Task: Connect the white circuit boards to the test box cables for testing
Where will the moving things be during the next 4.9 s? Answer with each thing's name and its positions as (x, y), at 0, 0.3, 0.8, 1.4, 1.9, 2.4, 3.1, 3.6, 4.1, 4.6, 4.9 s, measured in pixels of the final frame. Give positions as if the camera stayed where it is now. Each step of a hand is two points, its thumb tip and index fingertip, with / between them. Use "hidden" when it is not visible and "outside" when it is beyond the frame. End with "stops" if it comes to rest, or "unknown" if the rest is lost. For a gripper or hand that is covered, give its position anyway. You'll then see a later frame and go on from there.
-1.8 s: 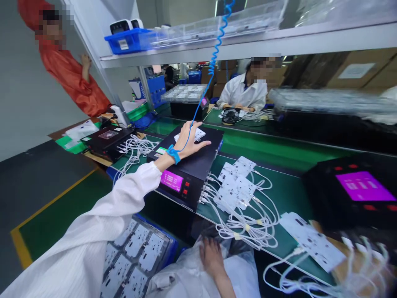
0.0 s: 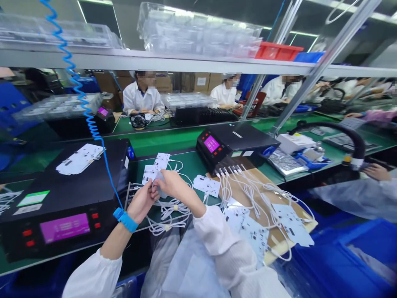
white circuit board: (159, 181) (166, 174) (191, 143) (172, 158) (169, 168) (178, 162) (180, 152) (190, 148) (183, 157) (162, 154) (155, 159)
white circuit board: (161, 195) (161, 195) (161, 195) (165, 171) (164, 174) (177, 166) (180, 154) hidden hidden hidden hidden
white circuit board: (149, 174) (149, 174) (149, 174) (149, 174) (149, 174) (149, 174) (149, 174) (149, 174) (152, 170) (154, 165) (150, 166)
white test cables: (167, 214) (168, 210) (171, 210) (173, 206) (171, 211) (175, 205) (177, 207) (178, 205) (173, 206) (173, 207) (169, 209)
left hand: (155, 179)/(157, 184) (165, 176)/(159, 191) (178, 180)/(175, 191) (161, 171)/(163, 179) (165, 169)/(166, 181) (168, 163)/(168, 179) (180, 166)/(182, 170) (174, 164)/(172, 162) (145, 161)/(149, 163) (151, 164)/(153, 168) (153, 162)/(153, 175)
right hand: (157, 180)/(159, 180) (173, 169)/(168, 170) (197, 142)/(197, 144) (176, 155)/(171, 154) (162, 172)/(163, 181) (170, 162)/(170, 164) (191, 145)/(186, 150) (200, 146)/(196, 145) (185, 155)/(192, 143) (158, 159)/(155, 155) (153, 166)/(152, 165)

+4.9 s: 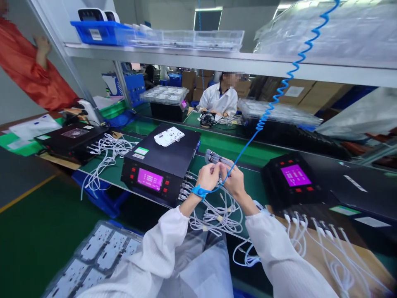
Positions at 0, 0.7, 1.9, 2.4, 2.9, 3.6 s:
white circuit board: (220, 161) (244, 156) (241, 167) (255, 162) (248, 154) (242, 160)
white circuit board: (216, 166) (243, 159) hidden hidden hidden hidden
white circuit board: (219, 163) (219, 163) (219, 163) (227, 159) (237, 161) (236, 161)
left hand: (222, 163)/(216, 174) (235, 173)/(233, 173) (225, 165)/(221, 163) (223, 155)/(225, 160) (230, 157)/(229, 165) (233, 161)/(228, 169)
right hand: (218, 166)/(217, 165) (267, 155)/(254, 161) (246, 167)/(258, 164) (255, 162)/(254, 159) (248, 155)/(245, 152) (237, 164)/(233, 164)

